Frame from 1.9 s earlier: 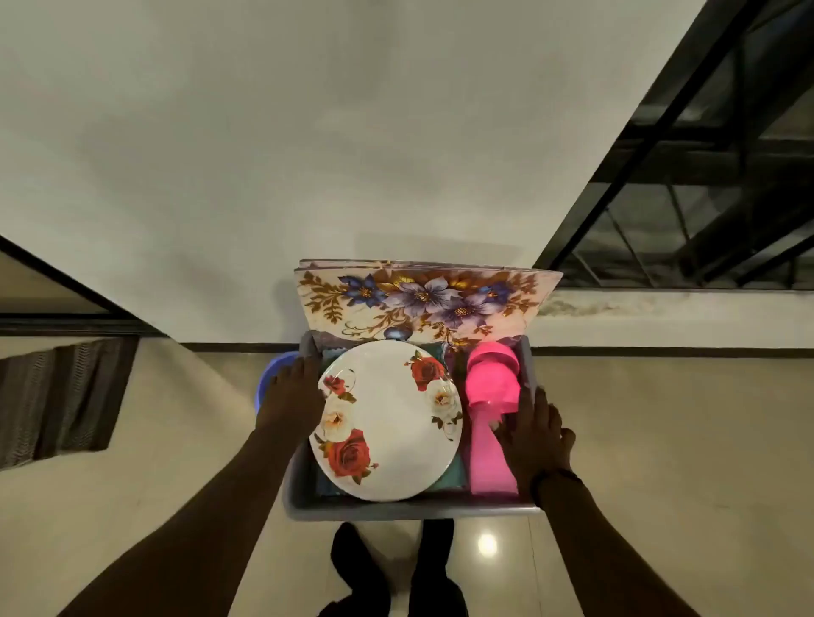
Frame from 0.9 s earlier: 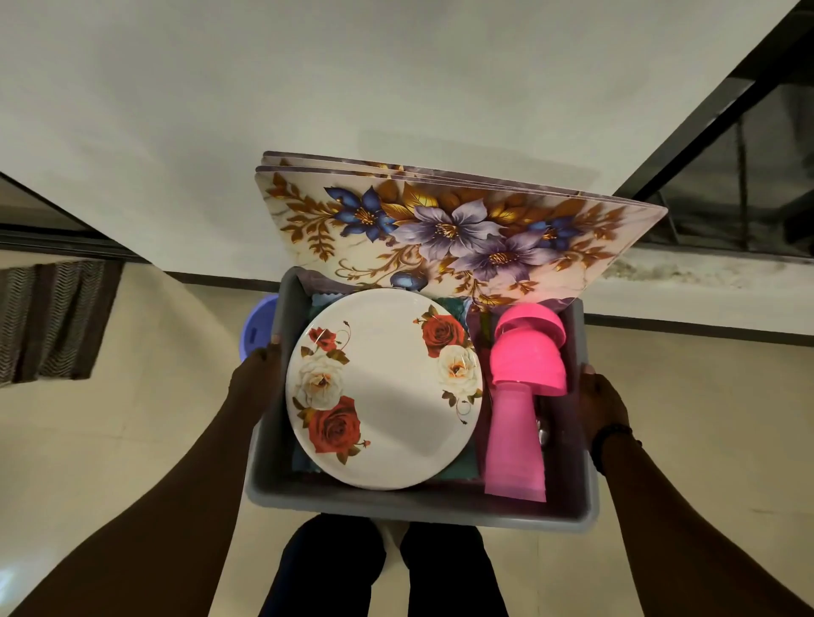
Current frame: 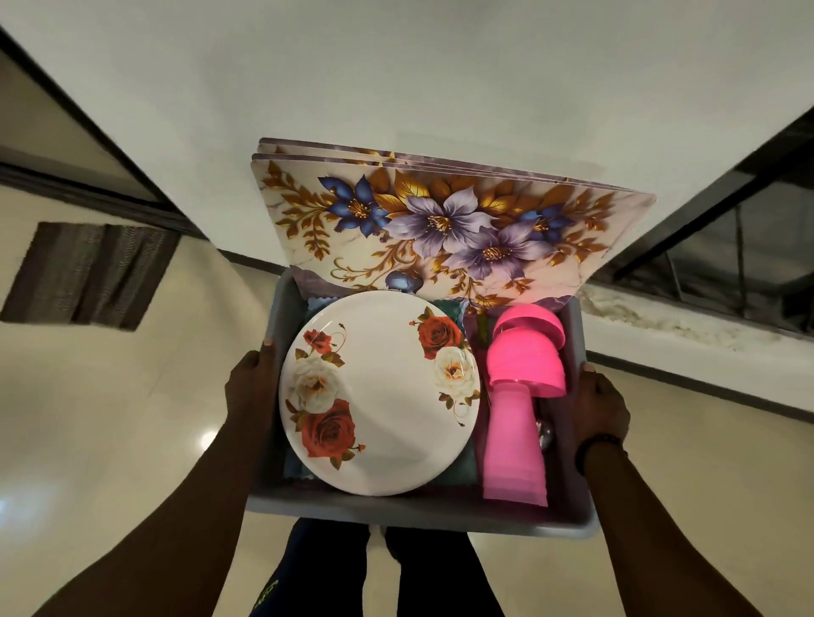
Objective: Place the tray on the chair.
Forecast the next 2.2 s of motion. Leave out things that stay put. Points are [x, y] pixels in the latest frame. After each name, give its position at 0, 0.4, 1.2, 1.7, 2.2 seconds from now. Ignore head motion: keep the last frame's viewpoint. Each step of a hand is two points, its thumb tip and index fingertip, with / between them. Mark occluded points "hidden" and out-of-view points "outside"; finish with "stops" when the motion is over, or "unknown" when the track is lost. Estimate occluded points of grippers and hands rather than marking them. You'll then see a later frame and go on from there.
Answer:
gray plastic tray of dishes: [421, 407] [318, 463] outside outside hidden
floral placemat: [443, 232] [237, 237] outside hidden hidden
left hand: [265, 336]/[277, 365] [64, 483]/[105, 500] outside unknown
right hand: [584, 359]/[575, 375] [491, 321]/[485, 339] outside outside outside

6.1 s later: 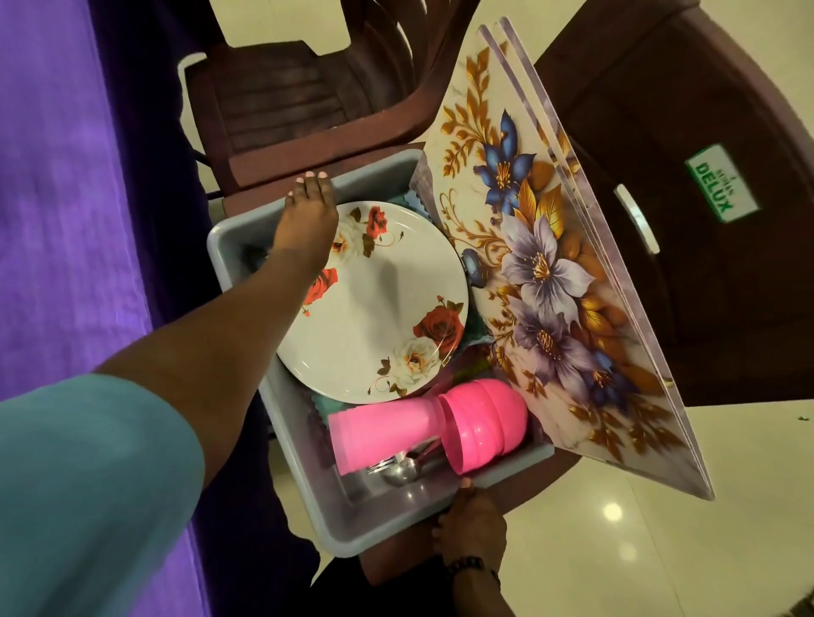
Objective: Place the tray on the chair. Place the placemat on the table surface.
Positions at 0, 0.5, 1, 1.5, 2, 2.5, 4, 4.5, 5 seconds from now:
gray plastic tray of dishes: hidden hidden [371, 355] [372, 362] [369, 390] stops
floral placemat: hidden hidden [534, 281] [533, 287] [533, 287] [533, 287] [519, 289] [552, 250] [381, 436]

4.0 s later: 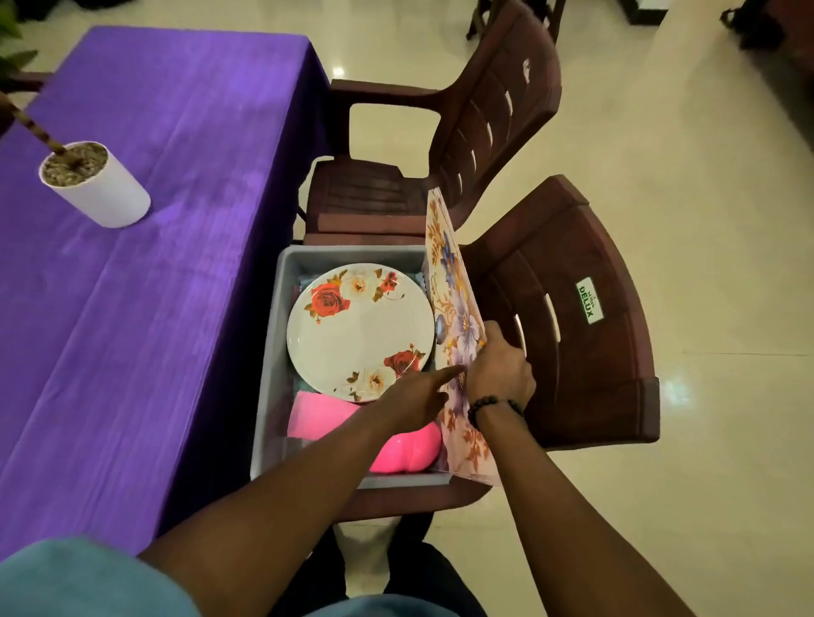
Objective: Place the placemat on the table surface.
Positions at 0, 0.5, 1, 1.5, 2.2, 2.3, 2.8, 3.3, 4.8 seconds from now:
floral placemat: [458, 331] [471, 300] [332, 348] [141, 404] [143, 400] [141, 401] [129, 409] [135, 418] [182, 403]
left hand: [445, 392]/[461, 362] [433, 396]/[444, 366] [236, 388]/[251, 398] outside outside outside outside outside outside
right hand: [489, 349]/[488, 331] [511, 316]/[507, 297] [348, 377]/[345, 369] [164, 433]/[182, 400] [208, 404]/[235, 399] [206, 407]/[231, 403] [186, 423]/[211, 423] [198, 425]/[227, 423] [219, 409]/[241, 408]

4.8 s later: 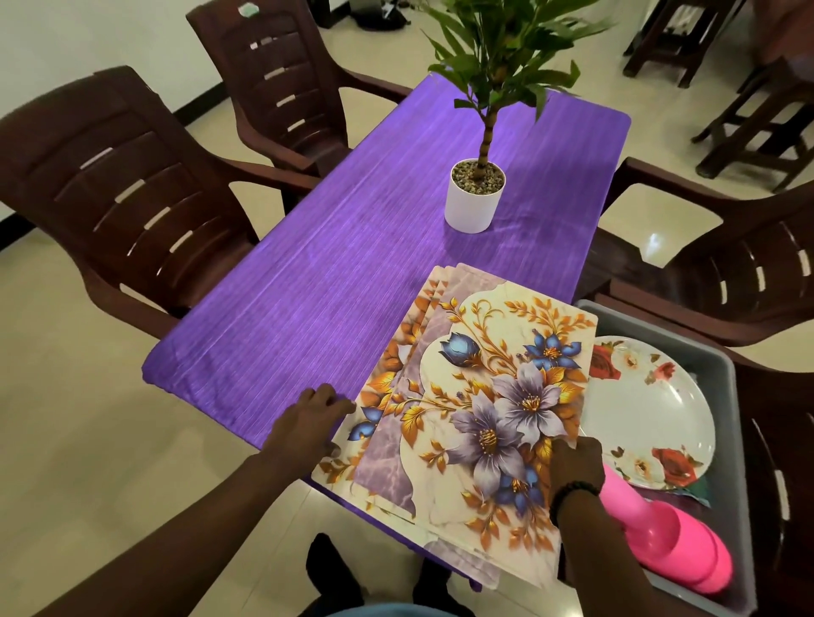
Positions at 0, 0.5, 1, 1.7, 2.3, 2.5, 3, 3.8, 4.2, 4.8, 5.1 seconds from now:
floral placemat: [486, 410] [468, 355] [314, 343] [317, 284] [306, 273] [307, 274] [310, 276] [318, 283] [320, 286] [316, 243] [297, 230]
floral placemat: [388, 401] [477, 381] stops
floral placemat: hidden hidden hidden hidden hidden hidden hidden [235, 264] [234, 266] [216, 312] [243, 345]
left hand: [342, 444]/[352, 400] [335, 386]/[340, 377] [213, 332]/[222, 328] [237, 271]/[241, 275] [229, 258]/[228, 260] [234, 261]/[229, 261] [236, 267]/[227, 264] [236, 270]/[226, 268] [234, 268]/[227, 269] [229, 268]/[222, 268] [213, 273]/[212, 278]
right hand: [563, 443]/[570, 447] [539, 386]/[554, 372] [394, 337]/[411, 326] [377, 309]/[385, 317] [359, 301]/[364, 308] [359, 300]/[369, 309] [360, 295]/[379, 305] [372, 298]/[389, 303] [375, 302]/[393, 306] [364, 252]/[373, 253] [346, 234]/[355, 233]

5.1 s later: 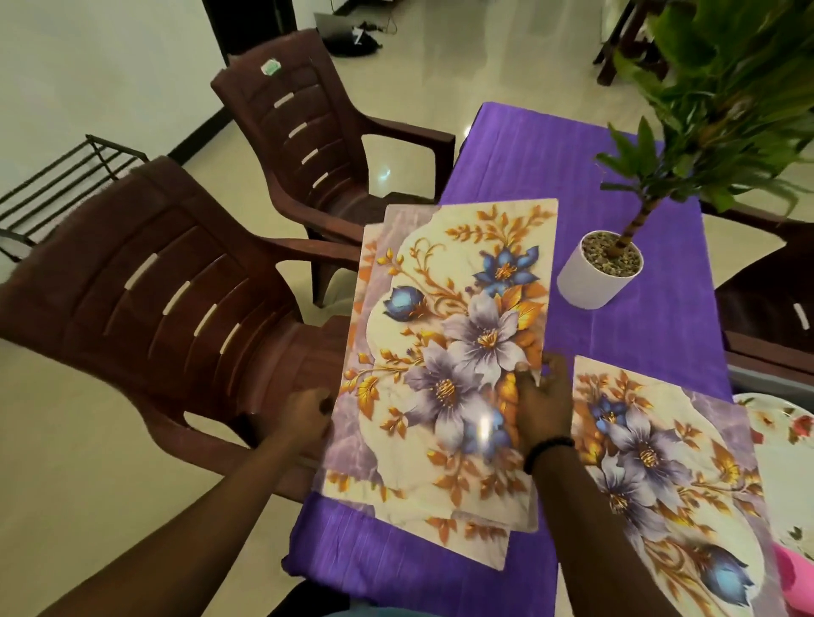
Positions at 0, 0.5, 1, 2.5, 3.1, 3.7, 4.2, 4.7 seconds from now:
floral placemat: [452, 356] [378, 344] [25, 345] [6, 78] [155, 3] outside outside [454, 7]
floral placemat: [420, 515] [449, 383] stops
left hand: [335, 409]/[333, 414] [262, 356]/[283, 371] outside outside outside/[122, 1] outside outside outside
right hand: [524, 362]/[532, 358] [459, 345]/[470, 342] [122, 329]/[139, 320] [50, 80]/[66, 84] [187, 11]/[194, 13] outside outside [449, 24]/[455, 25]

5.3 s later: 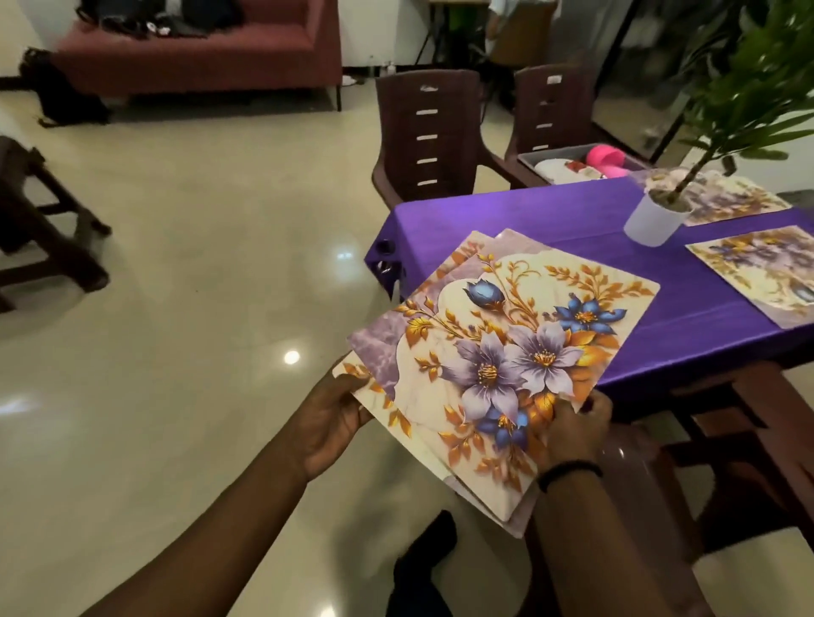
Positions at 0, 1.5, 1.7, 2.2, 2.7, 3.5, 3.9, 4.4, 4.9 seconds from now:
floral placemat: [502, 356] [556, 332] [558, 332] [559, 335] [563, 327] [490, 200] [497, 206] [502, 217] [506, 220]
left hand: [369, 378]/[384, 355] [452, 317]/[438, 321] [452, 315]/[439, 320] [453, 322]/[441, 326] [458, 335]/[447, 342] [405, 176]/[408, 178] [428, 185]/[430, 183] [459, 191]/[459, 198] [468, 195]/[476, 199]
right hand: [566, 397]/[577, 386] [586, 390]/[597, 397] [585, 385]/[596, 394] [591, 386]/[600, 394] [599, 366]/[606, 353] [516, 240]/[522, 232] [522, 236]/[534, 241] [497, 242]/[526, 238] [488, 244]/[517, 240]

